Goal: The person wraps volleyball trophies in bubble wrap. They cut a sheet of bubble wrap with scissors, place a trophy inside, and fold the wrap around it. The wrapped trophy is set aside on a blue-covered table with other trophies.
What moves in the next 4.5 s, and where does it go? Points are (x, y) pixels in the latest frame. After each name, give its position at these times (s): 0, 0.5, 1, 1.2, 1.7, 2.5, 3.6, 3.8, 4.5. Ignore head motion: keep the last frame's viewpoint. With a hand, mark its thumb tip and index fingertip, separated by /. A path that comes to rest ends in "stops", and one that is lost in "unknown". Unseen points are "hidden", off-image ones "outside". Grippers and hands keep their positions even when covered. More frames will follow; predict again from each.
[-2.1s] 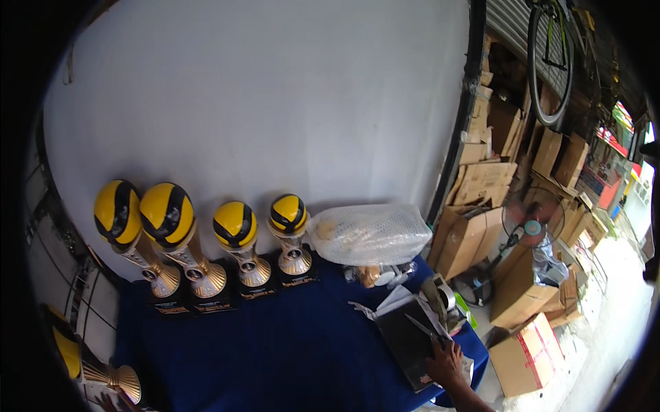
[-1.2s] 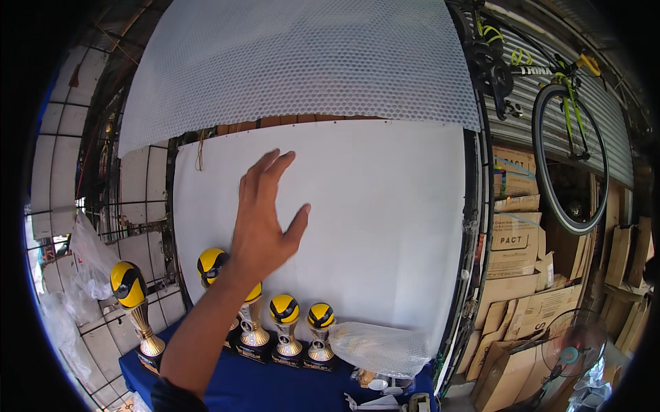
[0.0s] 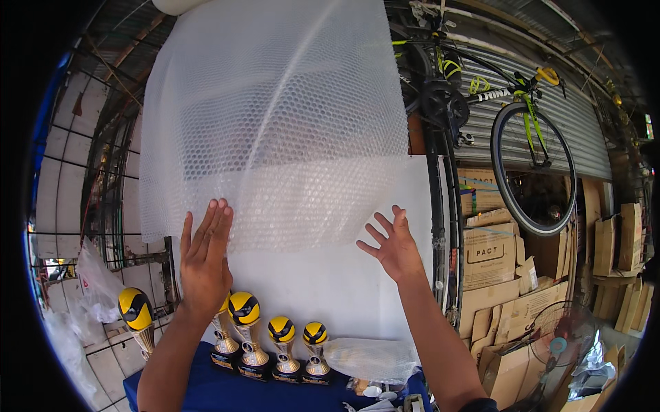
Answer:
clear bubble wrap sheet: (278, 139) (293, 203) (311, 247) (310, 243) (313, 248) (308, 222) (326, 328) (324, 330) (290, 278)
left hand: (215, 242)/(227, 207) (208, 333)/(217, 305) (241, 360)/(243, 336) (291, 401)/(281, 350) (403, 390)/(457, 335) (398, 329)/(460, 263) (429, 390)/(435, 388) (430, 392)/(431, 390) outside
right hand: (405, 213)/(393, 212) (427, 304)/(425, 299) (438, 361)/(438, 367) (443, 364)/(443, 367) (450, 366)/(448, 370) (440, 399)/(441, 398) outside outside outside

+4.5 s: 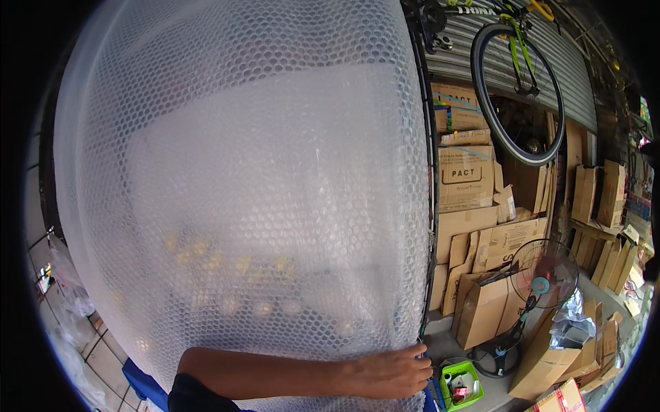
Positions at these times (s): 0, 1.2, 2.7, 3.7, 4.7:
clear bubble wrap sheet: (247, 206) (263, 201) (264, 196) (250, 210) (229, 214)
black-handled scissors: hidden (472, 172) (550, 76) (466, 52) (457, 43)
left hand: (414, 383)/(411, 381) (471, 274)/(495, 240) (442, 186)/(454, 184) (448, 204)/(465, 201) (423, 200)/(429, 197)
right hand: (377, 391)/(378, 385) (440, 203)/(446, 201) (561, 118)/(533, 90) (491, 94)/(451, 79) (472, 91)/(448, 82)

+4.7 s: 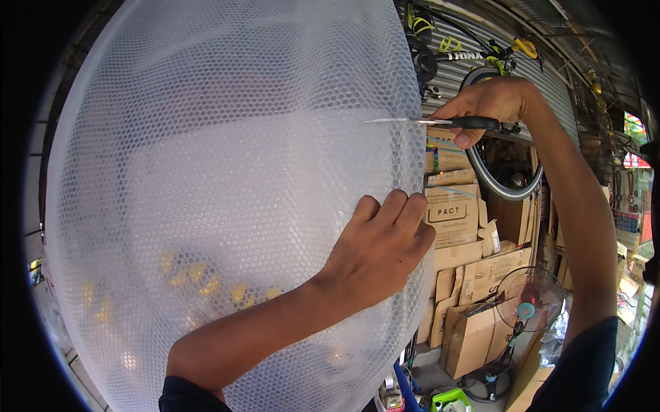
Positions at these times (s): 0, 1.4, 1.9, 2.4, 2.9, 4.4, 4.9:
clear bubble wrap sheet: (237, 247) (252, 253) (248, 254) (242, 265) (220, 270) (205, 275) (192, 275)
black-handled scissors: (443, 122) (435, 131) (425, 135) (391, 133) (356, 131) (206, 139) (159, 150)
left hand: (407, 242)/(412, 240) (442, 253)/(433, 247) (439, 261)/(432, 253) (437, 267)/(425, 260) (428, 281)/(422, 274) (438, 369)/(445, 360) (435, 390)/(455, 378)
right hand: (452, 150)/(431, 138) (450, 156)/(428, 144) (436, 156)/(419, 149) (399, 153)/(388, 140) (366, 157)/(353, 142) (199, 165)/(227, 154) (152, 172)/(189, 151)

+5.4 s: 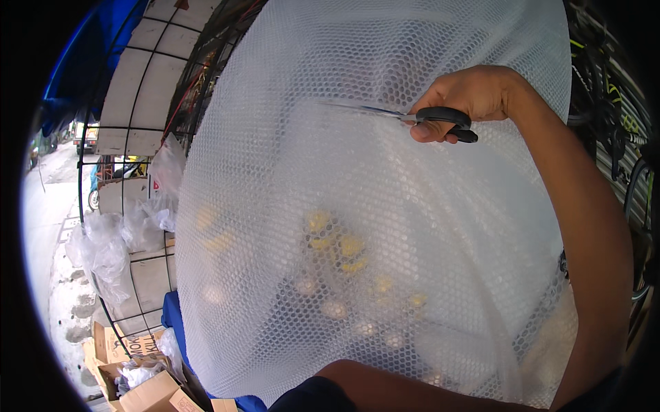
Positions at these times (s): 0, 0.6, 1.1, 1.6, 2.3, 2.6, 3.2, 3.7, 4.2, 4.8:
clear bubble wrap sheet: (361, 257) (332, 255) (235, 245) (235, 249) (244, 233) (236, 233) (235, 243) (241, 280) (234, 353) (247, 343)
black-handled scissors: (407, 117) (347, 107) (354, 108) (343, 110) (295, 110) (281, 108) (272, 112) (221, 160) (426, 387) outside
left hand: outside outside (380, 260)/(335, 210) (316, 193)/(316, 178) (339, 215)/(340, 210) (335, 233)/(343, 219) (349, 257)/(349, 248) (337, 309)/(341, 290) (214, 267)/(206, 257) (249, 259)/(239, 248)
right hand: (403, 140)/(435, 137) (329, 127)/(372, 124) (334, 131)/(368, 122) (322, 136)/(363, 126) (268, 127)/(309, 123) (255, 127)/(293, 122) (249, 132)/(284, 123) (234, 192)/(241, 157) (403, 405)/(442, 382) outside

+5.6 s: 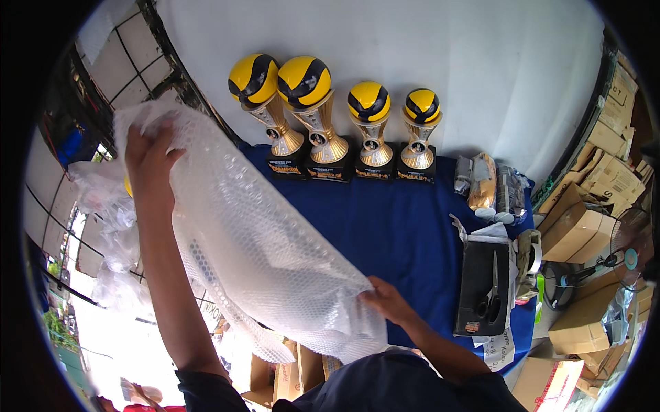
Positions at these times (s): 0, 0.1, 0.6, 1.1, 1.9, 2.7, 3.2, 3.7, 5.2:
clear bubble wrap sheet: (258, 242) (267, 240) (337, 234) (347, 241) (336, 250) (342, 258) (367, 254) (382, 234) (386, 276)
large gold volleyball trophy: (130, 187) (130, 187) (130, 187) (130, 187) (130, 187) (159, 198) (261, 245) (322, 255) (343, 253)
left hand: (169, 125)/(156, 111) (197, 117)/(183, 101) (332, 278)/(330, 248) (304, 294)/(278, 273) (231, 273)/(208, 257) (174, 195)/(157, 187) (274, 237)/(264, 234) (319, 259)/(288, 256) (352, 244)/(322, 243)
right hand: (357, 294)/(355, 286) (379, 280)/(374, 277) (432, 240)/(443, 228) (476, 272)/(481, 257) (457, 287)/(464, 254) (469, 185)/(474, 186) (467, 166)/(472, 170) (486, 143)/(493, 145) (491, 355)/(489, 347)

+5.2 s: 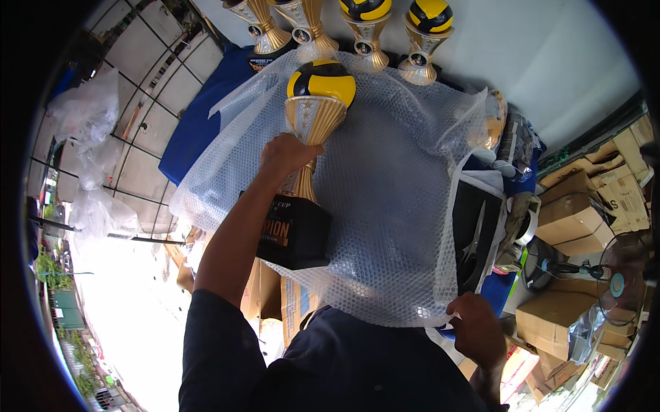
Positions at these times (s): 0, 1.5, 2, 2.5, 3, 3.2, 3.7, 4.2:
clear bubble wrap sheet: (351, 196) (368, 194) (357, 194) (358, 191) (353, 182) (332, 176) (329, 193) (329, 190)
large gold volleyball trophy: (304, 160) (293, 153) (299, 154) (300, 157) stops
left hand: (321, 152)/(290, 149) (303, 165)/(270, 137) (309, 167)/(278, 138) (311, 166)/(276, 128) (347, 304)/(303, 277) (345, 316)/(339, 282) (351, 327)/(376, 307) (339, 333)/(355, 316)
right hand: (450, 323)/(450, 314) (420, 331)/(432, 325) (419, 332)/(431, 323) (422, 338)/(429, 329) (370, 364)/(345, 325) (382, 354)/(363, 326) (458, 127)/(452, 140) (482, 73)/(477, 76)

